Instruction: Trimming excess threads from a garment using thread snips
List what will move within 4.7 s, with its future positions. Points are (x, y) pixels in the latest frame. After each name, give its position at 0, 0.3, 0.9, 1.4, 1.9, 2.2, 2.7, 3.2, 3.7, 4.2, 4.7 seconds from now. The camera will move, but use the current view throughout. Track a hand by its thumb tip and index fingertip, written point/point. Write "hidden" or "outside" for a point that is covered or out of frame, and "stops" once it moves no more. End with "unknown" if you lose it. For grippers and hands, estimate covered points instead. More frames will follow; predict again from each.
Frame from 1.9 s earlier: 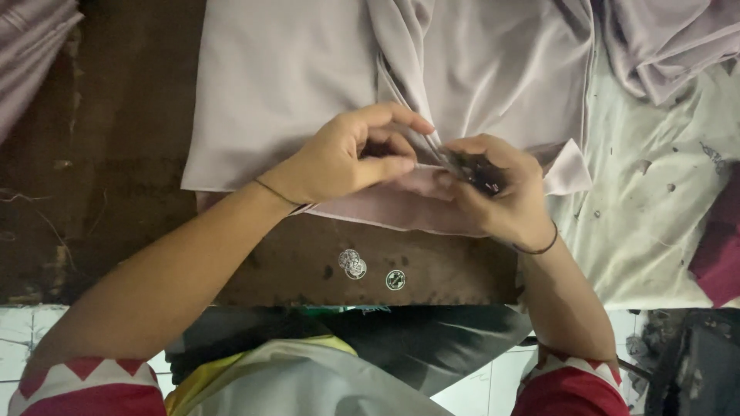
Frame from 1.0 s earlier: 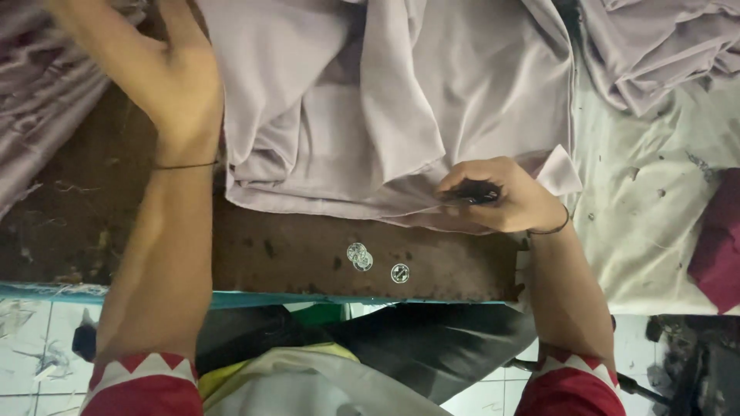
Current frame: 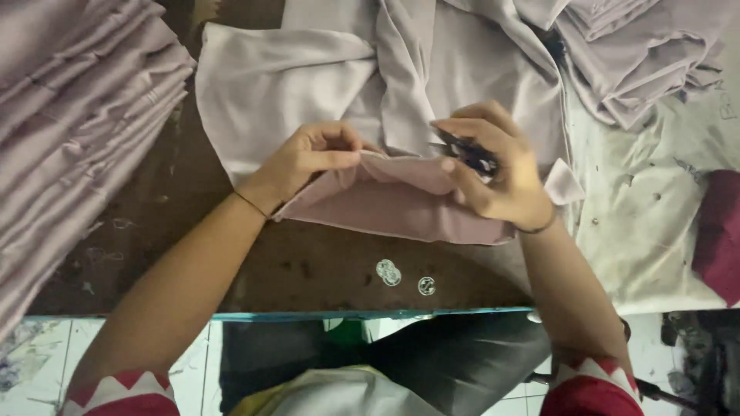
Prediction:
pale lilac satin garment: (402, 102) (393, 99) (387, 107) stops
black thread snips: (467, 153) (425, 163) (404, 173) (398, 177) (405, 182) (400, 182) (433, 168) (415, 186) (430, 176) (462, 160) (445, 174)
left hand: (367, 157)/(369, 155) (365, 163)/(366, 148) (362, 163)/(382, 131) (365, 171)/(388, 141) (366, 174)/(389, 146) (365, 175)/(389, 147) (364, 175)/(388, 148) (368, 182)/(393, 150) (366, 182)/(390, 148) (333, 163)/(331, 154) (328, 144)/(327, 149)
right hand: (439, 159)/(433, 126) (403, 167)/(413, 136) (396, 178)/(394, 160) (395, 179)/(392, 166) (395, 185)/(395, 167) (395, 185)/(394, 172) (406, 174)/(415, 140) (393, 192)/(389, 167) (391, 182)/(404, 170) (427, 147)/(436, 165) (441, 178)/(429, 157)

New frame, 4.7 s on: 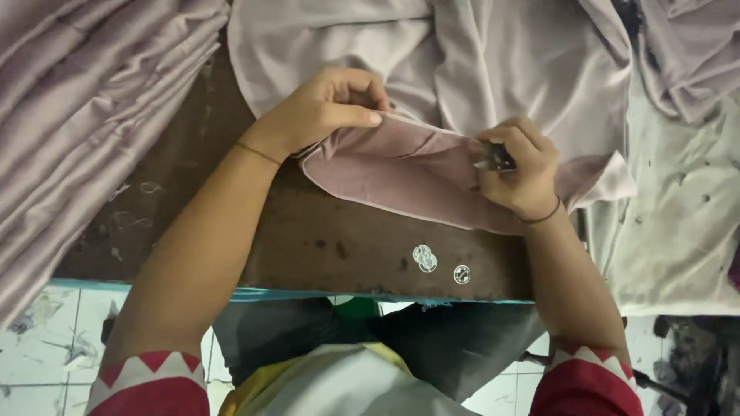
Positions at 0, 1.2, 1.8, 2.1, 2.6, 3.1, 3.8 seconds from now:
pale lilac satin garment: (447, 83) (449, 73) (453, 77) (458, 72) stops
black thread snips: (497, 158) (525, 132) (447, 150) (451, 141) (448, 143) (452, 140) (437, 133)
left hand: (383, 117)/(382, 123) (398, 114)/(395, 102) (392, 109)/(396, 95) (393, 116)/(398, 103) (395, 102)/(404, 88) (393, 96)/(402, 82) (395, 98)/(407, 83)
right hand: (492, 163)/(483, 138) (510, 134)/(528, 80) (421, 155)/(433, 119) (428, 147)/(436, 119) (430, 145)/(436, 118) (435, 141)/(441, 117) (445, 131)/(433, 124)

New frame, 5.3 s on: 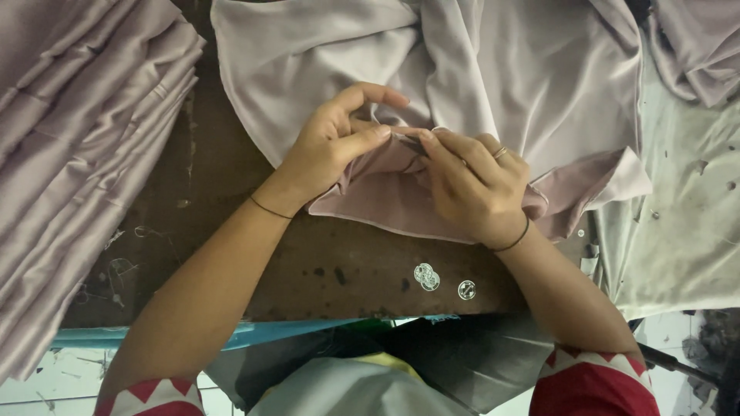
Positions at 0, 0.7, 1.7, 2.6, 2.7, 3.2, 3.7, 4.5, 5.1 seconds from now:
black thread snips: (419, 146) (425, 143) (492, 141) (422, 174) (419, 157) (422, 167) (449, 172) (433, 202) (471, 162)
left hand: (384, 133)/(398, 101) (390, 133)/(406, 99) (358, 144)/(362, 145) (382, 120)/(385, 131) (386, 116)/(391, 121) (365, 121)/(381, 114) (387, 158)/(392, 141) (318, 133)/(326, 127) (408, 206)/(414, 160)
right hand: (434, 150)/(423, 140) (447, 148)/(434, 136) (455, 142)/(466, 136) (402, 178)/(405, 150) (412, 163)/(415, 140) (422, 169)/(429, 153) (416, 169)/(411, 156) (406, 226)/(405, 217) (425, 179)/(429, 174)

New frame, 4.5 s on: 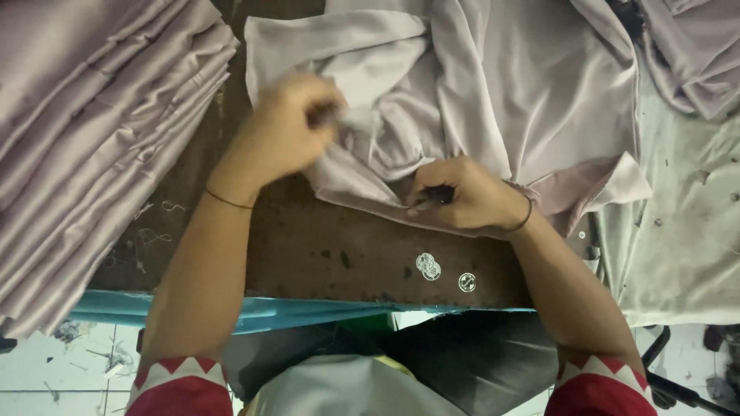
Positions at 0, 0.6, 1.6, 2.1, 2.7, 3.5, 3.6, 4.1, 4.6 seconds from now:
black thread snips: (436, 194) (472, 155) (434, 173) (417, 159) (455, 156) (426, 160) (424, 160) (417, 156) (455, 168)
left hand: (333, 126)/(340, 121) (412, 193)/(418, 150) (385, 143)/(397, 140) (397, 152)/(413, 147) (394, 144)/(408, 143) (390, 148)/(407, 149) (393, 148)/(411, 148) (398, 151)/(415, 148) (392, 137)/(395, 138)
right hand: (410, 216)/(409, 208) (429, 172)/(433, 166) (415, 171)/(422, 144) (419, 162)/(420, 149) (441, 147)/(438, 135) (416, 161)/(421, 144) (417, 160)/(421, 145) (421, 159)/(421, 148) (422, 172)/(431, 154)

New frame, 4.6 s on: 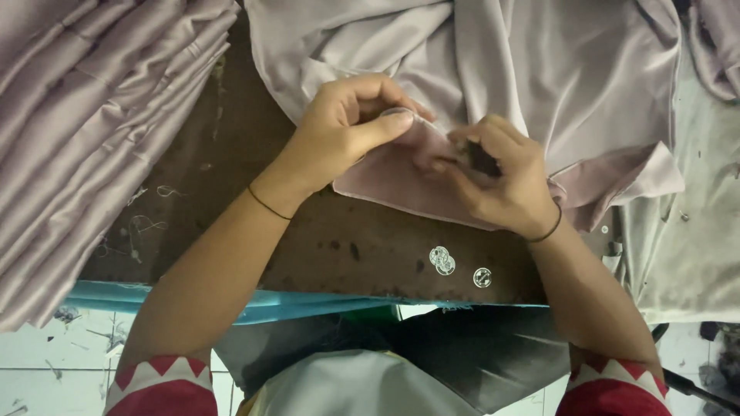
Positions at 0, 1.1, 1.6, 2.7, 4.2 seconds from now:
pale lilac satin garment: (468, 82) (482, 83) stops
black thread snips: (479, 157) (467, 153) (456, 147) (449, 143) (508, 147)
left hand: (414, 121)/(417, 121) (415, 121)/(419, 118) (421, 125)/(423, 122) (427, 134)/(435, 130) (427, 131)/(435, 124)
right hand: (442, 160)/(453, 141) (456, 149)/(471, 135) (457, 149)/(463, 137) (466, 147)/(462, 137) (466, 150)/(476, 135)

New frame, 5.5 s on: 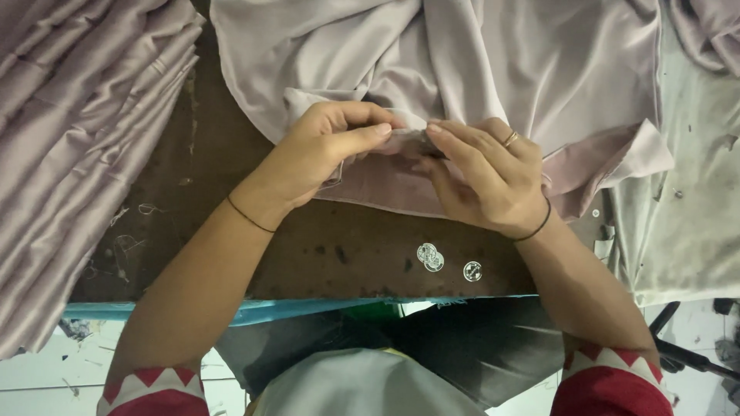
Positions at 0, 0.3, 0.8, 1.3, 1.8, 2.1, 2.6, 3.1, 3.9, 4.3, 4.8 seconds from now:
black thread snips: (427, 143) (424, 142) (421, 141) (417, 140) (416, 142) (411, 144) (411, 144) (408, 145) (487, 135) (518, 98) (481, 115)
left hand: (392, 131)/(409, 131) (391, 134)/(412, 131) (391, 136)/(414, 133) (390, 136)/(411, 133) (395, 139)/(416, 134) (396, 138)/(420, 136) (395, 136)/(420, 136) (397, 138)/(424, 139) (397, 162)/(392, 113) (335, 94)/(343, 95) (369, 102)/(333, 128)
right hand: (420, 150)/(433, 129) (426, 147)/(429, 130) (437, 143)/(431, 131) (435, 144)/(429, 137) (434, 145)/(430, 137) (426, 144)/(422, 139) (428, 149)/(422, 146) (430, 148)/(418, 142) (456, 133)/(451, 126) (482, 92)/(488, 94) (452, 115)/(451, 108)

